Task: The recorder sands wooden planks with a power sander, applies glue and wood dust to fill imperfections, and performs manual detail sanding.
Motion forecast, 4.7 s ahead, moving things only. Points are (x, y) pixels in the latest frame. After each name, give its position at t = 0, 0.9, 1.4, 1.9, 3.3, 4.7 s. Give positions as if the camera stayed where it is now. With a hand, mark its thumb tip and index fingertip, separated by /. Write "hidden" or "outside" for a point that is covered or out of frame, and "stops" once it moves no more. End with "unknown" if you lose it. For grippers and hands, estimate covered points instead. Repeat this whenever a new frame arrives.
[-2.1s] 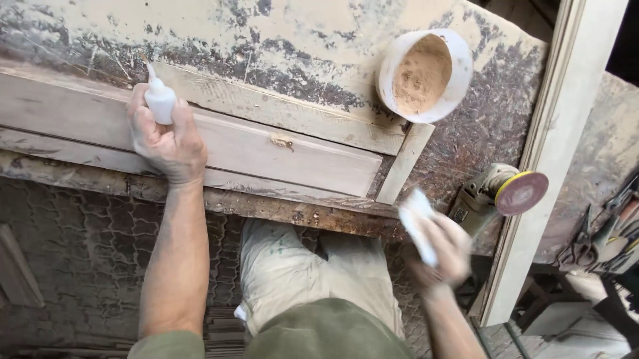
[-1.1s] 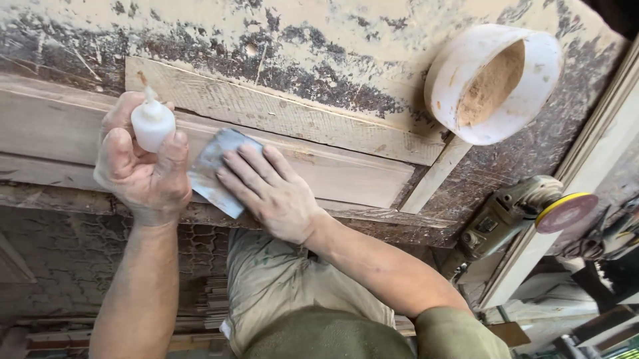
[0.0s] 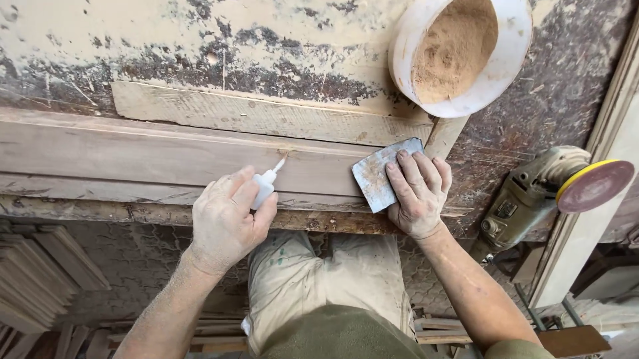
small white glue bottle: (263, 187) (262, 187) (260, 190) (258, 196) outside (482, 244)
light blue sandpaper piece: (385, 175) (384, 174) (385, 175) (384, 178) (401, 250) (492, 306)
power sander with yellow-rimmed disc: (529, 199) (529, 199) (529, 199) (529, 199) (529, 199) outside
left hand: (278, 190)/(259, 190) (280, 186)/(261, 191) (279, 188)/(260, 193) (279, 191)/(262, 195) (15, 132)/(19, 155) (267, 323)/(271, 279)
right hand: (393, 183)/(381, 163) (390, 180)/(382, 162) (390, 180)/(386, 162) (393, 179)/(388, 160) (397, 217)/(410, 195) outside

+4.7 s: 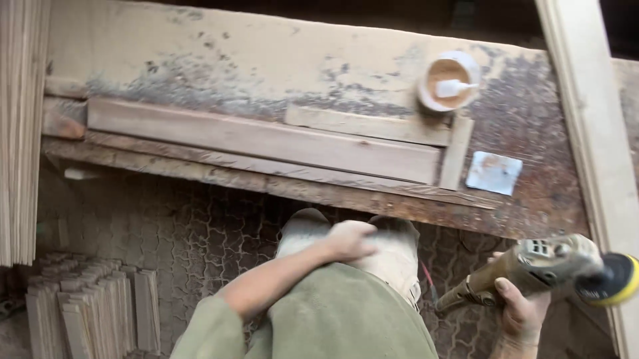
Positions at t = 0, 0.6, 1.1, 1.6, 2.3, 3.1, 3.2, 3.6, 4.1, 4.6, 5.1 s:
power sander with yellow-rimmed disc: (529, 269) (322, 243) (340, 252) (340, 277) (290, 209) (244, 176) (251, 178) (291, 188) (332, 168) (370, 170) (364, 174)
left hand: (373, 252)/(373, 230) (282, 298)/(291, 283) (225, 208)/(228, 207) unknown
right hand: (502, 284)/(521, 249) (301, 267)/(302, 225) (331, 272)/(330, 232) (336, 295)/(342, 258) (268, 225)/(280, 196) (224, 198)/(229, 179) (236, 199)/(235, 180) (286, 218)/(289, 195) (323, 180)/(329, 175) (362, 183)/(368, 178) (359, 183)/(364, 177)

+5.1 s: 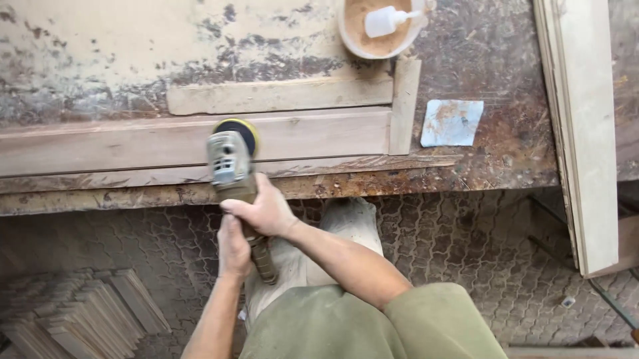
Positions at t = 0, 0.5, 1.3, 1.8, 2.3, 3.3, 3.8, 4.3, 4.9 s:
power sander with yellow-rimmed disc: (235, 182) (337, 158) outside (32, 197) (338, 139) outside (149, 179) (265, 179) outside
left hand: (240, 216)/(258, 210) (327, 184)/(317, 186) outside (23, 231)/(64, 221) (320, 170)/(312, 162) outside (135, 211)/(152, 203) (246, 211)/(262, 196) outside
right hand: (222, 204)/(242, 179) (324, 172)/(323, 159) outside (9, 220)/(48, 205) (336, 160)/(327, 145) outside (131, 192)/(145, 181) (275, 174)/(251, 192) outside

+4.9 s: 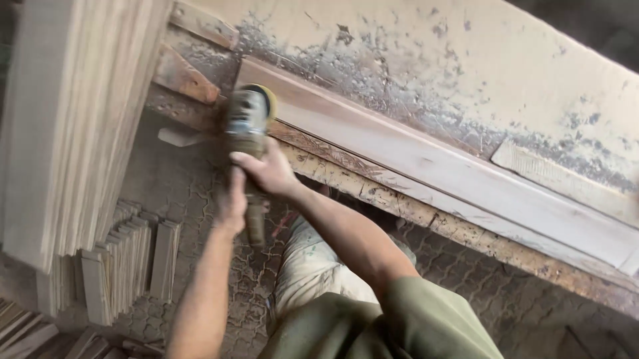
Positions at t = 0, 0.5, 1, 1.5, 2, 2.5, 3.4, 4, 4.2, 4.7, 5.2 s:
power sander with yellow-rimmed disc: (247, 140) (406, 208) (620, 307) (343, 189) (228, 165) (528, 266) (341, 355) (301, 347) (290, 358) outside outside
pinkish wooden plank with a knot: (429, 168) (429, 168) (429, 168) (429, 168) (429, 168) (429, 168) (388, 162) (404, 170) (435, 168) (412, 195) (381, 249)
left hand: (241, 169)/(253, 172) (391, 230)/(377, 226) (622, 324)/(569, 300) (336, 216)/(328, 212) (213, 191)/(235, 174) (503, 287)/(481, 276) outside/(339, 344) outside/(303, 344) outside/(290, 352) outside outside
right hand: (233, 159)/(247, 149) (398, 219)/(400, 209) (621, 304)/(592, 296) (333, 197)/(337, 187) (220, 192)/(235, 173) (522, 274)/(515, 274) (412, 193)/(437, 170) (443, 220)/(468, 227) (449, 223)/(467, 224) (397, 220)/(396, 214) (393, 274)/(371, 247)

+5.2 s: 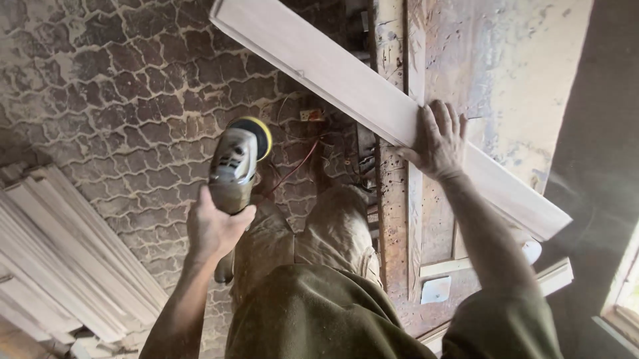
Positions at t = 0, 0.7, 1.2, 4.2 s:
power sander with yellow-rimmed disc: (232, 184) (252, 137) (293, 153) (378, 216)
pinkish wooden plank with a knot: (399, 118) (381, 119) (391, 110) hidden
left hand: (258, 209)/(223, 190) (274, 166)/(240, 145) (303, 183)/(283, 160) outside
right hand: (395, 146)/(422, 100) (383, 152)/(405, 100) (386, 142)/(413, 88) (294, 208)/(295, 205)

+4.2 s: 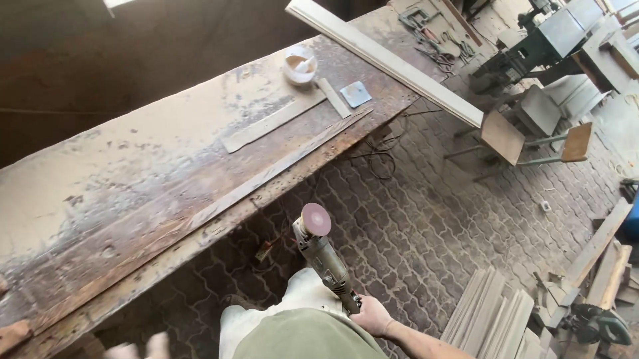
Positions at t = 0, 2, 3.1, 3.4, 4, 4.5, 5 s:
power sander with yellow-rimmed disc: (324, 257) (377, 95) stops
pale cream wooden plank: (384, 62) (392, 23) (346, 71) (262, 159) (204, 189) (250, 156) (247, 165)
left hand: (186, 329)/(160, 339) (359, 241)/(343, 247) (353, 180)/(345, 192) (324, 227)/(318, 240) (203, 242)/(188, 243) (236, 224)/(217, 235) (309, 128)/(299, 130)
right hand: (354, 315)/(353, 312) (424, 95)/(427, 72) (390, 125)/(367, 113) (327, 164)/(305, 153) (292, 164)/(272, 155) (298, 151)/(284, 142) (312, 81)/(309, 73)

